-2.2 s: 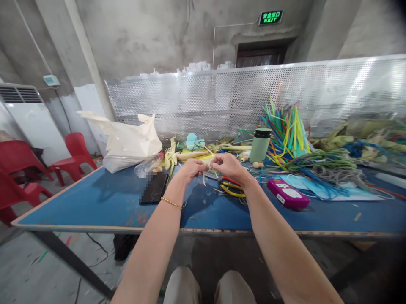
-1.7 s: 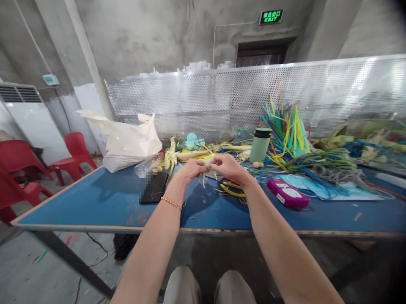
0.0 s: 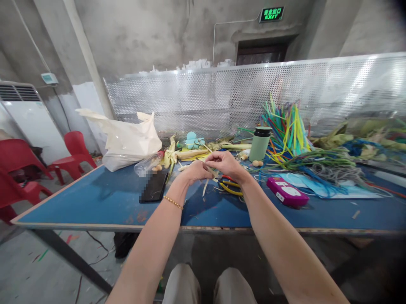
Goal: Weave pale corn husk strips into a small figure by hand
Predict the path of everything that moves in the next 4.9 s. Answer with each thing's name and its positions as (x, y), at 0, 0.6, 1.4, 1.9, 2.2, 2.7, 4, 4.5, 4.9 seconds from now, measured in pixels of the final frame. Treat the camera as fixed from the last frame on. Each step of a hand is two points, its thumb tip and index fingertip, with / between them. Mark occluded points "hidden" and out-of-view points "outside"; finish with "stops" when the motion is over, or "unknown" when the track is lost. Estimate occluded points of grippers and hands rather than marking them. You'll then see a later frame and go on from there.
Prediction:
pale woven corn husk strips: (208, 172) (209, 165) (209, 163) (209, 162) (209, 159) (204, 163) (210, 170) (212, 172) (210, 163)
left hand: (213, 178)/(207, 175) (212, 170)/(208, 169) (216, 160)/(210, 164) (216, 163)/(211, 163) (212, 159)/(206, 161) (209, 156)/(203, 160) (220, 168)/(208, 171) (219, 169)/(210, 170) (214, 162)/(208, 163)
right hand: (206, 164)/(206, 165) (216, 148)/(217, 154) (209, 158)/(213, 159) (210, 155)/(214, 159) (211, 154)/(216, 161) (203, 164)/(210, 171) (207, 161)/(207, 162) (201, 160)/(206, 164) (215, 151)/(214, 156)

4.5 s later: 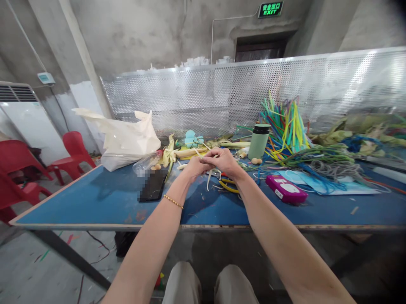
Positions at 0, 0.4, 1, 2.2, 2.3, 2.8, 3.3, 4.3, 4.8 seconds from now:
pale woven corn husk strips: (211, 171) (209, 162) (207, 162) (207, 160) (207, 160) (203, 162) (202, 161) (209, 163) (210, 164)
left hand: (217, 167)/(208, 169) (213, 160)/(207, 161) (212, 156)/(206, 158) (209, 156)/(204, 158) (208, 157)/(204, 157) (208, 155)/(202, 156) (204, 152)/(201, 155) (215, 162)/(211, 164) (216, 164)/(212, 166)
right hand: (200, 159)/(205, 162) (214, 149)/(213, 154) (204, 160)/(210, 163) (212, 155)/(211, 157) (211, 155)/(210, 158) (205, 161)/(210, 168) (203, 164)/(210, 169) (205, 153)/(214, 160) (206, 153)/(214, 160)

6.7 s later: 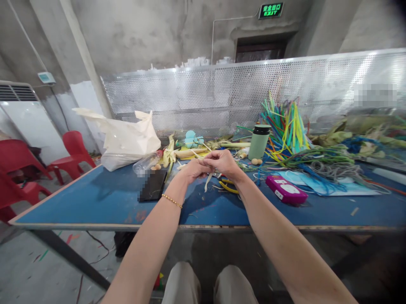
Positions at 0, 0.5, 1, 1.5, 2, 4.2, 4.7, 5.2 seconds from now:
pale woven corn husk strips: (211, 172) (211, 172) (207, 162) (208, 162) (209, 163) (204, 161) (203, 161) (208, 158)
left hand: (214, 172)/(211, 171) (217, 172)/(211, 171) (213, 157)/(208, 162) (215, 159)/(209, 164) (213, 163)/(210, 167) unknown
right hand: (201, 162)/(204, 164) (202, 160)/(204, 163) (205, 153)/(210, 161) (205, 155)/(209, 159) (208, 156)/(211, 160) (200, 159)/(208, 164) (201, 158)/(206, 164) unknown

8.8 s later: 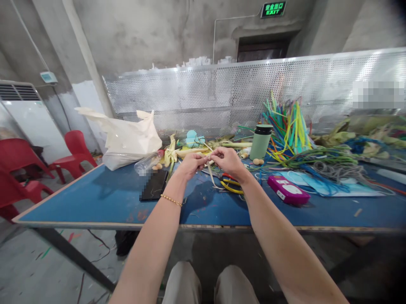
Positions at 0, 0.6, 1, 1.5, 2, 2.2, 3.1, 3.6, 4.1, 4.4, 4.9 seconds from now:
right hand: (212, 157)/(210, 159) (206, 154)/(211, 159) (207, 152)/(212, 155) (206, 151)/(213, 155) (218, 148)/(218, 152) (207, 156)/(208, 158) (211, 153)/(212, 157) (203, 158)/(212, 162) (204, 159)/(211, 162) (207, 155)/(214, 161) (207, 159)/(210, 164)

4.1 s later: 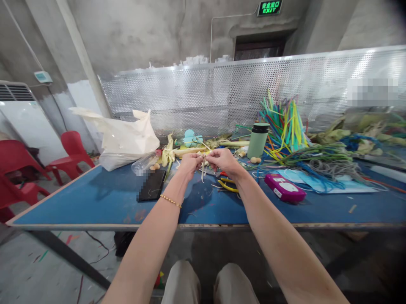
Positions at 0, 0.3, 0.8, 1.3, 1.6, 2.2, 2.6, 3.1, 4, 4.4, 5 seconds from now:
right hand: (202, 159)/(208, 162) (205, 154)/(211, 161) (204, 159)/(208, 163) (206, 160)/(209, 164) (205, 160)/(209, 165) (205, 160)/(209, 166) (204, 162)/(210, 167) (204, 161)/(211, 167) (207, 152)/(212, 157) (205, 150)/(211, 157) (208, 150)/(212, 160)

